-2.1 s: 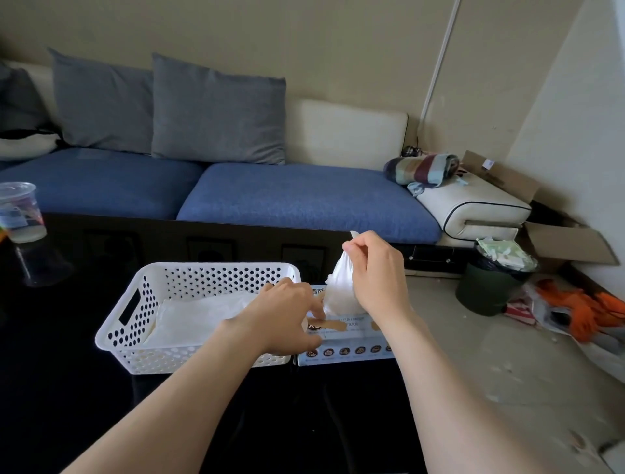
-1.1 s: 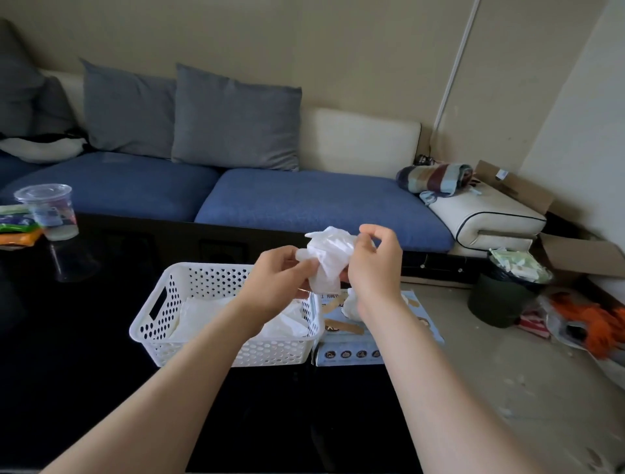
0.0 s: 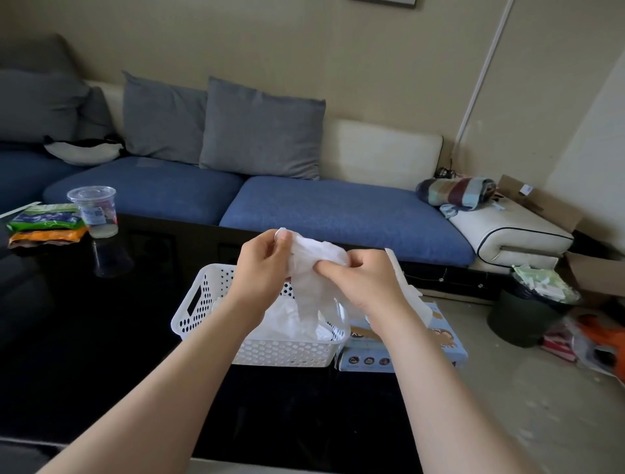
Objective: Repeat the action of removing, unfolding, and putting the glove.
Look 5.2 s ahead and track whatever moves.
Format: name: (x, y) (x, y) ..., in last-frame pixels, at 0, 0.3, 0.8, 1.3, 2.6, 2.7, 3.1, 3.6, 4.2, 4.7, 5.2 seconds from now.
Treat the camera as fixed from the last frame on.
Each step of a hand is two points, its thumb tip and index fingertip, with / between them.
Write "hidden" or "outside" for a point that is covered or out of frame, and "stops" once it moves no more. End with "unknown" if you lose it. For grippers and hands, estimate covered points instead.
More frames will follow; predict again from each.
white disposable glove: (312, 279) (316, 291) (307, 301) (315, 310) (257, 310) (260, 309) (267, 312) stops
white disposable glove: (414, 299) (414, 299) (414, 299) (414, 299) (414, 299) (414, 299) (414, 299) (414, 299) (387, 315) (385, 309) (390, 299)
left hand: (284, 232)/(296, 253) (289, 238)/(290, 259) (280, 232)/(285, 257) (300, 264)/(286, 284) (209, 311)/(223, 306) (213, 311)/(226, 305) (249, 322)/(246, 311) (330, 297)/(333, 296) (382, 337)/(364, 331) (384, 339)/(365, 312) (384, 344)/(370, 301)
right hand: (317, 266)/(341, 283) (320, 260)/(339, 269) (319, 272)/(325, 283) (332, 276)/(332, 287) (284, 292)/(280, 288) (295, 293)/(281, 290) (286, 291)/(278, 288) (370, 246)/(352, 235) (388, 302)/(391, 293) (398, 276)/(401, 282) (426, 262)/(425, 270)

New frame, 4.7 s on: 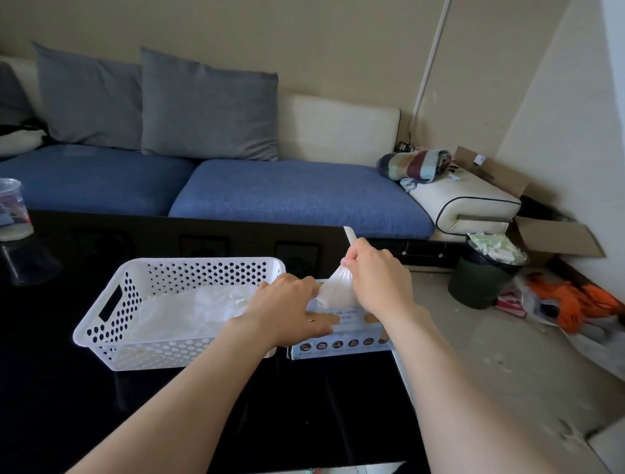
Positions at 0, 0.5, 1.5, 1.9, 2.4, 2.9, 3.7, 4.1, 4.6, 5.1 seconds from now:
white disposable glove: (338, 289) (342, 279) (333, 231) (269, 243) (216, 269) (212, 294) (202, 313) (169, 308) (155, 309) (178, 311)
left hand: (334, 322)/(316, 295) (334, 327)/(320, 283) (334, 278)/(321, 258) (266, 225)/(265, 246) (238, 233)/(248, 248) (199, 235)/(215, 243) (175, 284)/(177, 292) (140, 302)/(141, 280) (146, 307)/(153, 305) (207, 321)/(196, 293)
right hand: (348, 254)/(352, 260) (375, 237)/(376, 245) (386, 212)/(371, 215) (326, 242)/(312, 228) (259, 256)/(249, 218) (249, 259)/(271, 275) (255, 269)/(255, 266) (223, 278)/(230, 262) (202, 308)/(225, 294) (252, 290)/(227, 296)

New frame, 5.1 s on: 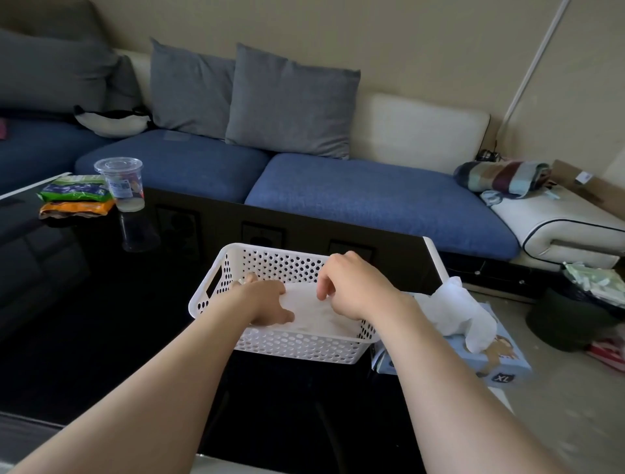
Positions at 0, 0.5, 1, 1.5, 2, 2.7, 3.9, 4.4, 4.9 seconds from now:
white disposable glove: (456, 313) (456, 313) (415, 310) (418, 310) (431, 274) (405, 231) (337, 284) (333, 281) (333, 279)
left hand: (295, 316)/(283, 286) (310, 289)/(304, 279) (401, 333)/(390, 306) (427, 346)/(411, 319) (415, 345)/(406, 330) (449, 323)/(438, 296) (331, 250)/(331, 250) (339, 258)/(344, 245) (328, 212)/(328, 233)
right hand: (344, 294)/(319, 295) (351, 286)/(344, 281) (458, 308)/(465, 278) (441, 284)/(437, 296) (472, 243)/(476, 275) (466, 203)/(453, 212) (329, 298)/(346, 251) (354, 254)/(336, 261) (354, 265)/(347, 274)

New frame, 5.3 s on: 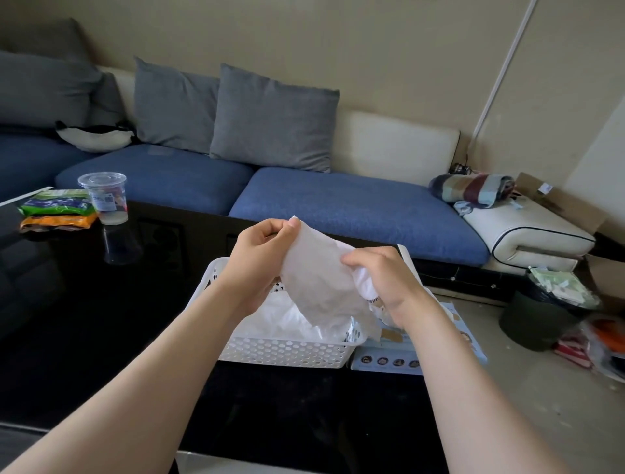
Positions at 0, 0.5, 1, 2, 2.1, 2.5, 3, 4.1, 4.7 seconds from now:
white disposable glove: (322, 281) (326, 309) (281, 307) (282, 317) (283, 317) (268, 312) stops
white disposable glove: (421, 306) (421, 306) (421, 306) (421, 306) (421, 306) (421, 306) (413, 306) (421, 288) (450, 248)
left hand: (296, 217)/(299, 239) (285, 261)/(279, 269) (245, 280)/(233, 274) (278, 338)/(273, 303) (276, 340)/(272, 304) (302, 303)/(301, 296) (388, 344)/(381, 310) (383, 340)/(380, 323) (389, 293)/(384, 275)
right hand: (342, 259)/(351, 279) (350, 280)/(358, 296) (300, 278)/(322, 284) (308, 335)/(293, 305) (308, 331)/(293, 305) (332, 279)/(333, 287) (416, 295)/(428, 288) (424, 245)/(430, 270) (469, 217)/(452, 221)

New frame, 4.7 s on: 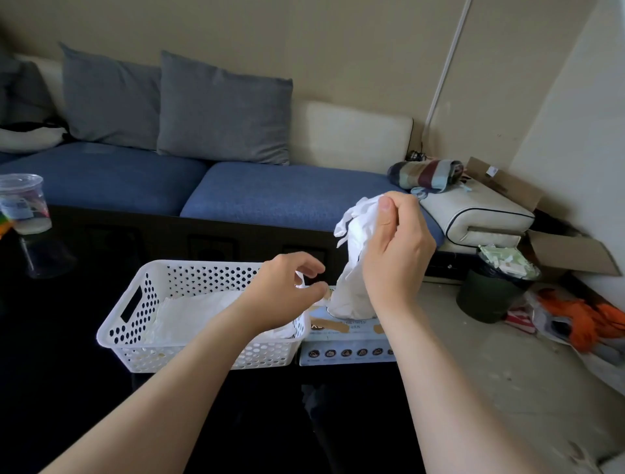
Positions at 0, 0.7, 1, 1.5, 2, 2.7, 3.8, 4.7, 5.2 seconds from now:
white disposable glove: (358, 233) (288, 265) (264, 277) (262, 285) (263, 280) (298, 308) (219, 314) (230, 316) (237, 318)
left hand: (328, 284)/(325, 265) (275, 246)/(267, 248) (258, 240)/(256, 248) (240, 223)/(245, 254) (237, 222)/(224, 260) (268, 283)/(269, 268) (151, 308)/(174, 299) (232, 341)/(225, 299) (226, 332)/(232, 294)
right hand: (396, 200)/(383, 205) (318, 264)/(303, 254) (298, 242)/(299, 248) (279, 266)/(262, 267) (274, 250)/(301, 262) (298, 272)/(305, 282) (244, 290)/(246, 275) (247, 336)/(238, 314) (275, 315)/(271, 326)

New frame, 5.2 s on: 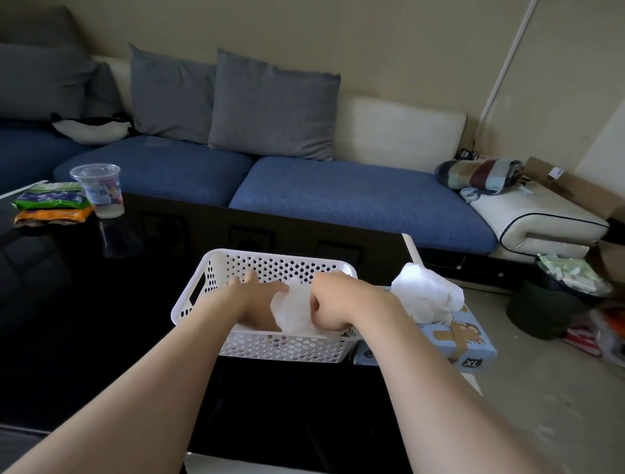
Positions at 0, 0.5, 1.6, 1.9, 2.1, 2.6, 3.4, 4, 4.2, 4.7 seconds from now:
white disposable glove: (293, 311) (257, 305) stops
white disposable glove: (427, 293) (427, 293) (423, 292) (427, 290) (434, 283) (469, 240) (360, 252) (321, 276) (322, 273) (313, 273)
left hand: (284, 324)/(287, 287) (347, 290)/(350, 293) (412, 322)/(402, 285) (414, 312)/(407, 288) (412, 311)/(402, 295) (407, 299)/(410, 282) (339, 239)/(337, 248) (313, 237)/(314, 245) (306, 245)/(310, 253) (318, 227)/(310, 240)
right hand: (334, 312)/(329, 322) (401, 258)/(399, 247) (437, 251)/(436, 256) (448, 243)/(443, 261) (447, 231)/(456, 261) (525, 223)/(502, 228) (388, 233)/(379, 245) (337, 239)/(326, 241) (348, 238)/(334, 237) (308, 260)/(319, 250)

